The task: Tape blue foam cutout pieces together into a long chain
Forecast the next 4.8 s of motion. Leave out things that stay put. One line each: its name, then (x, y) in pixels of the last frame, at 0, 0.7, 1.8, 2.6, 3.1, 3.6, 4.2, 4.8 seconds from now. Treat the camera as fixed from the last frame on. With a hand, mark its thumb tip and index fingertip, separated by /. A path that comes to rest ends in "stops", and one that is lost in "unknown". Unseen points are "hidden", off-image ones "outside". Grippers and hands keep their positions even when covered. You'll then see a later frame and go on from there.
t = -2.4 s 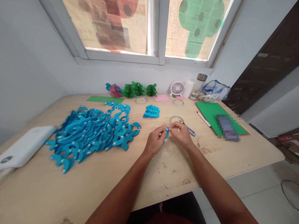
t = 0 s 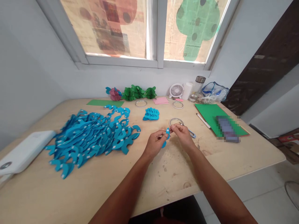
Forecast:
blue foam cutout strip: (166, 138) (159, 135) (159, 132) (163, 130) stops
left hand: (169, 135)/(169, 139) (160, 129)/(163, 130) (160, 128)/(161, 127) (162, 131)/(164, 132) (164, 131)/(166, 133) stops
right hand: (172, 127)/(170, 132) (171, 129)/(169, 130) (163, 137)/(163, 137) (168, 132)/(167, 131) stops

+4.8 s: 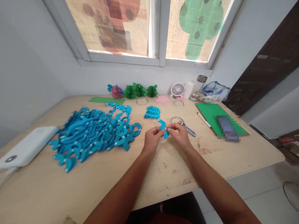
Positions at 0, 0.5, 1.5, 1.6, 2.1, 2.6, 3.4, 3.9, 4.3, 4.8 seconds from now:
blue foam cutout strip: (164, 129) (163, 129) (166, 127) (166, 127) (166, 128) (160, 129) (161, 128) (159, 127) (167, 122) (169, 122)
left hand: (166, 130)/(166, 131) (165, 130)/(164, 131) (163, 128)/(164, 126) (163, 128)/(164, 127) (165, 129)/(165, 130) (158, 127)/(160, 128) (159, 126)/(159, 127) (158, 125)/(157, 127) (163, 127)/(164, 129) (163, 130)/(165, 131)
right hand: (168, 129)/(166, 130) (169, 129)/(166, 130) (170, 128)/(170, 130) (169, 128)/(169, 130) (168, 127)/(168, 130) (170, 127)/(168, 129) (168, 131)/(168, 133) (164, 134)/(164, 136) (168, 127)/(169, 130) (167, 130)/(167, 132)

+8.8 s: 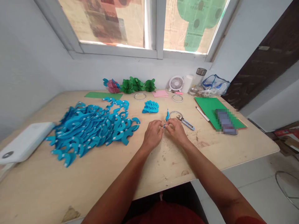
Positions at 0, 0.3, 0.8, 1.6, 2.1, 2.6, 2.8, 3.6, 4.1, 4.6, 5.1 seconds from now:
blue foam cutout strip: (167, 118) (167, 118) (166, 119) (165, 118) (164, 118) (163, 119) (164, 119) (162, 119) (160, 122) (157, 125) (161, 127)
left hand: (162, 128)/(165, 129) (161, 128)/(163, 129) (161, 126)/(163, 127) (162, 127)/(164, 128) (161, 128)/(164, 128) (161, 127)/(163, 127) (163, 127)/(164, 128) (162, 121)/(159, 116) (161, 121)/(158, 116) (160, 121)/(158, 119) (164, 124)/(163, 121)
right hand: (165, 126)/(165, 127) (165, 126)/(165, 127) (165, 125)/(165, 127) (166, 127)/(165, 128) (165, 128)/(164, 128) (171, 124)/(170, 123) (168, 123)/(166, 126) (166, 123)/(165, 126) (162, 127)/(164, 130) (162, 125)/(165, 133) (168, 122)/(165, 121)

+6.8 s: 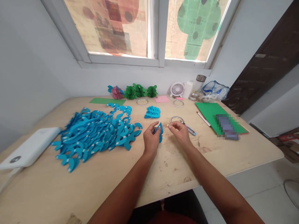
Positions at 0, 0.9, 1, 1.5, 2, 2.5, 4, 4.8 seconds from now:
blue foam cutout strip: (160, 133) (165, 137) (165, 137) (168, 138) stops
left hand: (162, 128)/(158, 122) (167, 128)/(167, 128) stops

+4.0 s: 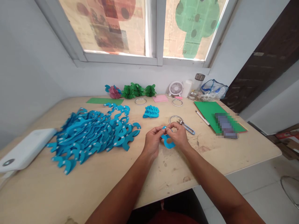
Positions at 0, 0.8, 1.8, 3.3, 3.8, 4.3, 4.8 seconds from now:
left hand: (166, 129)/(165, 128) (166, 130)/(165, 128) (165, 130)/(164, 129) (165, 130)/(165, 130) (166, 129)/(166, 130) (167, 130)/(165, 128) (169, 137)/(168, 135)
right hand: (167, 129)/(167, 131) (167, 129)/(167, 131) (168, 128)/(166, 132) (167, 127)/(167, 131) (170, 124)/(167, 130) (168, 128)/(167, 131) (172, 123)/(171, 126)

